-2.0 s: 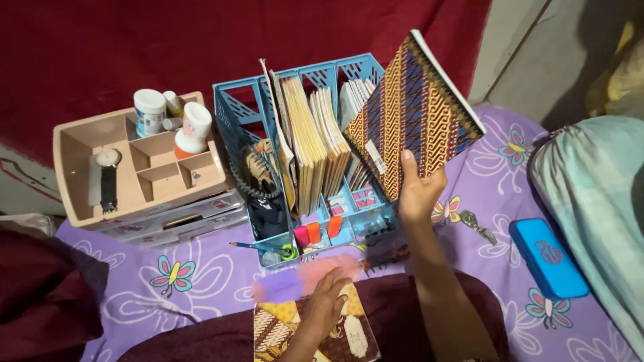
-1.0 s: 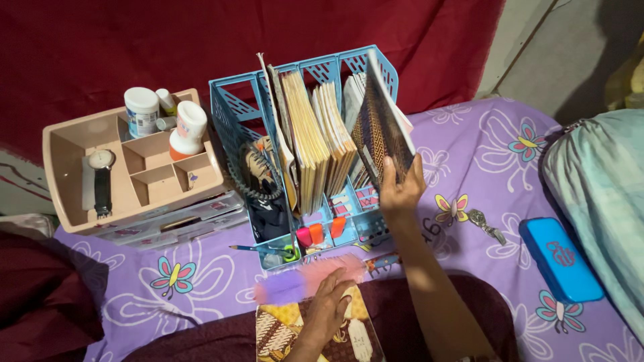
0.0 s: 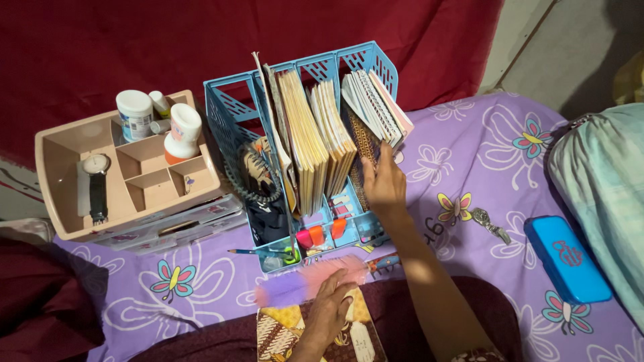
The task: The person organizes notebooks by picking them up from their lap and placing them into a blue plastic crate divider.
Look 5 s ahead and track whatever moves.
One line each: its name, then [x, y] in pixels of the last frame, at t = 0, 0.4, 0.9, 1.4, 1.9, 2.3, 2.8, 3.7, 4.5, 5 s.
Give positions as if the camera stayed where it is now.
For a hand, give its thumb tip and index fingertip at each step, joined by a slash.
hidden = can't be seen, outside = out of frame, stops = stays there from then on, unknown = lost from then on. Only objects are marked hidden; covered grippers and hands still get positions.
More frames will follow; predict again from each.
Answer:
dark brown and blue batik notebook: [365, 134] [371, 119] [360, 132] [359, 130] [362, 136] stops
yellow and brown batik notebook: [304, 330] [304, 330] [304, 330] [304, 330] [304, 330] [313, 358] outside [286, 349] [303, 338] [443, 152]
left hand: [350, 301]/[354, 285] [349, 300]/[354, 285] [348, 300]/[353, 286] [348, 301]/[353, 285] [339, 305]/[347, 275] [284, 314]/[291, 296] [275, 305]/[275, 292] [260, 300]/[284, 283] [270, 300]/[278, 287] [273, 270]/[275, 254]
right hand: [366, 159]/[381, 140] [377, 153]/[393, 138] [368, 159]/[381, 142] [365, 163]/[382, 139] [366, 174]/[382, 151] [321, 287]/[313, 273] outside [335, 330]/[330, 326] [330, 314]/[322, 290] [445, 179]/[450, 155]

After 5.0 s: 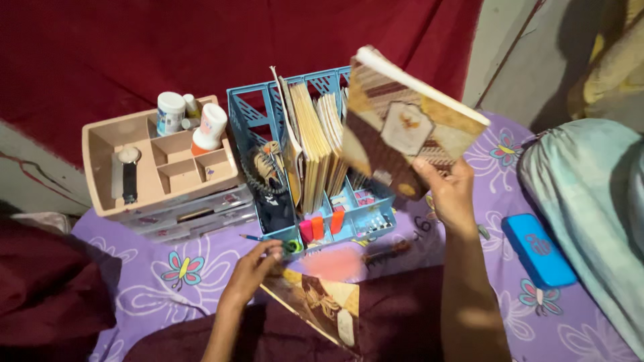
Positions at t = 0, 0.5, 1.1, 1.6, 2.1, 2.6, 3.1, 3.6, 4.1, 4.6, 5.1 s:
yellow and brown batik notebook: [408, 126] [450, 128] [430, 134] [400, 121] [372, 127] [382, 120] [365, 125] [367, 130] [360, 125] [358, 127] [354, 136]
yellow and brown batik notebook: [320, 307] [303, 289] stops
left hand: [275, 253]/[276, 240] [354, 212]/[356, 198] [360, 188]/[354, 164] [363, 190]/[362, 163] [367, 176]/[361, 144] [375, 177]/[365, 140] [369, 171]/[351, 142] [371, 174]/[350, 153] [377, 162]/[363, 137] [372, 164]/[362, 145] [367, 169]/[356, 157]
right hand: [420, 163]/[424, 145] [456, 166]/[466, 147] [441, 161]/[449, 145] [402, 153]/[409, 144] [381, 153]/[383, 153] [387, 154]/[392, 149] [375, 161]/[387, 143] [379, 160]/[393, 140] [380, 158]/[391, 139] [377, 160]/[385, 142] [378, 164]/[383, 147]

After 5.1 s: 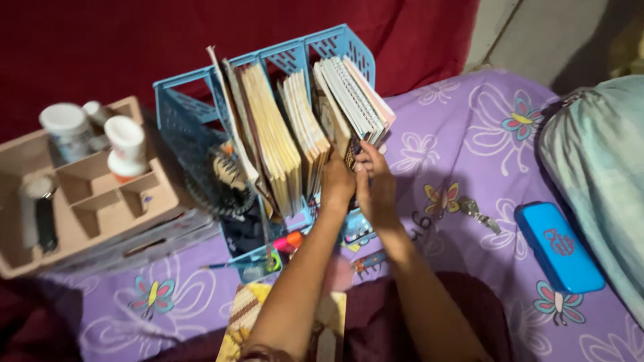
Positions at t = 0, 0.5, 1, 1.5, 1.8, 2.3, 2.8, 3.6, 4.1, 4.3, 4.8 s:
yellow and brown batik notebook: [280, 327] [282, 330] [268, 330] [261, 331] [323, 269] [370, 157] [419, 137] [392, 130] [359, 119] [344, 113] [332, 115]
left hand: [348, 164]/[334, 148] [261, 304]/[269, 292] [221, 325]/[217, 308] [228, 324]/[235, 300] [268, 313]/[233, 275] [304, 219]/[279, 186] [343, 186]/[324, 155] [339, 186]/[333, 156] [345, 168]/[337, 147] [341, 155]/[338, 142] [334, 151]/[341, 148]
right hand: [359, 165]/[364, 143] [328, 221]/[321, 215] outside/[267, 349] outside/[269, 348] [348, 309]/[346, 283] [393, 197]/[391, 174] [430, 177]/[431, 168] [410, 162]/[415, 154] [367, 161]/[373, 144] [357, 162]/[362, 144] [350, 165]/[353, 162]

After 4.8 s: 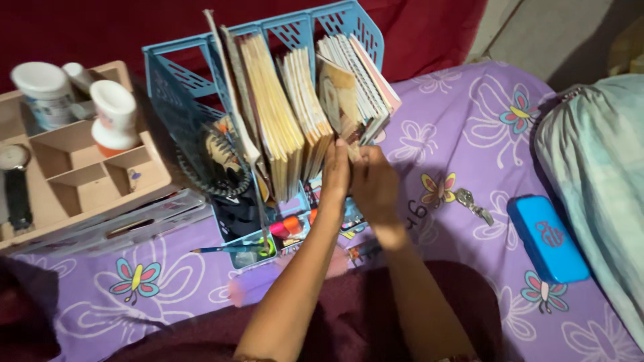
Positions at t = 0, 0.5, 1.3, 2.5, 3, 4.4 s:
yellow and brown batik notebook: [340, 103] [343, 94] [342, 103] [336, 122] [336, 122] hidden
blue pencil: [218, 249] [218, 249] [218, 249] [218, 249] [218, 249] [232, 243]
left hand: [339, 141]/[344, 139] [354, 134]/[333, 110] [342, 151]/[330, 121] [300, 269]/[316, 246] [275, 276]/[281, 254] [208, 272]/[207, 252]
right hand: [358, 155]/[360, 153] [349, 160]/[353, 144] [350, 168]/[348, 157] [328, 188]/[327, 178] [311, 226]/[309, 214] [242, 248]/[239, 230]

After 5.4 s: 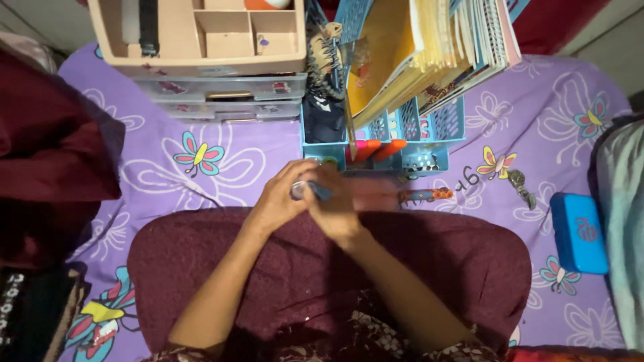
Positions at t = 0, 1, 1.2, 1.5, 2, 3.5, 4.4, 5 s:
blue pencil: [317, 189] [268, 141] [269, 142] [269, 142] [290, 156] [286, 164] stops
light blue pen: hidden [274, 156] [275, 156] [277, 153] [287, 168] [297, 164] stops
small clear plastic bottle: [299, 189] [266, 184] [267, 184] [266, 184] [273, 188] [296, 191] [268, 198] [268, 198]
small lime green sharpener: [329, 162] hidden hidden hidden [300, 205] hidden hidden [318, 211]
small translucent plastic case: hidden hidden hidden hidden [287, 228] [346, 256] stops
left hand: [310, 196]/[315, 163] [286, 188]/[280, 176] [286, 188]/[281, 176] [287, 190]/[279, 178] [288, 201]/[271, 166] [297, 199]/[297, 186] [336, 197]/[341, 189] [374, 209]/[384, 201]
right hand: [303, 189]/[303, 177] [312, 170]/[318, 173] [315, 176]/[320, 179] [322, 165]/[324, 167] [301, 237]/[292, 226] [376, 186]/[373, 182] [394, 183]/[382, 166] [451, 174]/[445, 171]

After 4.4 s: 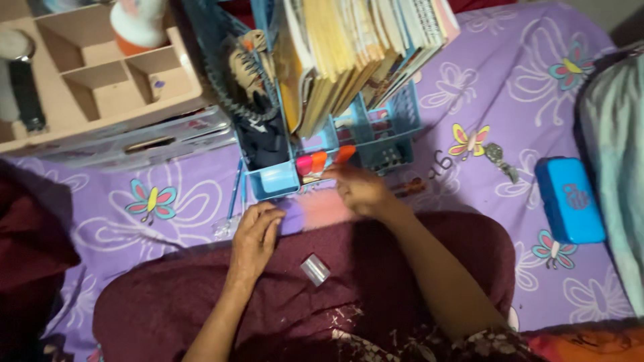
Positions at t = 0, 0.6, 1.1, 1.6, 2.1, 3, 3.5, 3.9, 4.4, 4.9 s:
pink and purple fluffy duster: [324, 206] [324, 206] [333, 209] [337, 199] [289, 195] [272, 194] [266, 197] [255, 203] [277, 188] [270, 194]
left hand: [278, 219]/[281, 211] [322, 222]/[330, 213] [273, 251]/[277, 240] [263, 241]/[263, 229] stops
right hand: [344, 186]/[328, 171] [401, 165]/[396, 162] [377, 209]/[371, 189] [452, 219]/[416, 204] [329, 210]/[340, 197] [254, 226]/[258, 205] [257, 216]/[265, 191] [241, 237]/[245, 209] [258, 204]/[270, 184] [263, 208]/[276, 189]

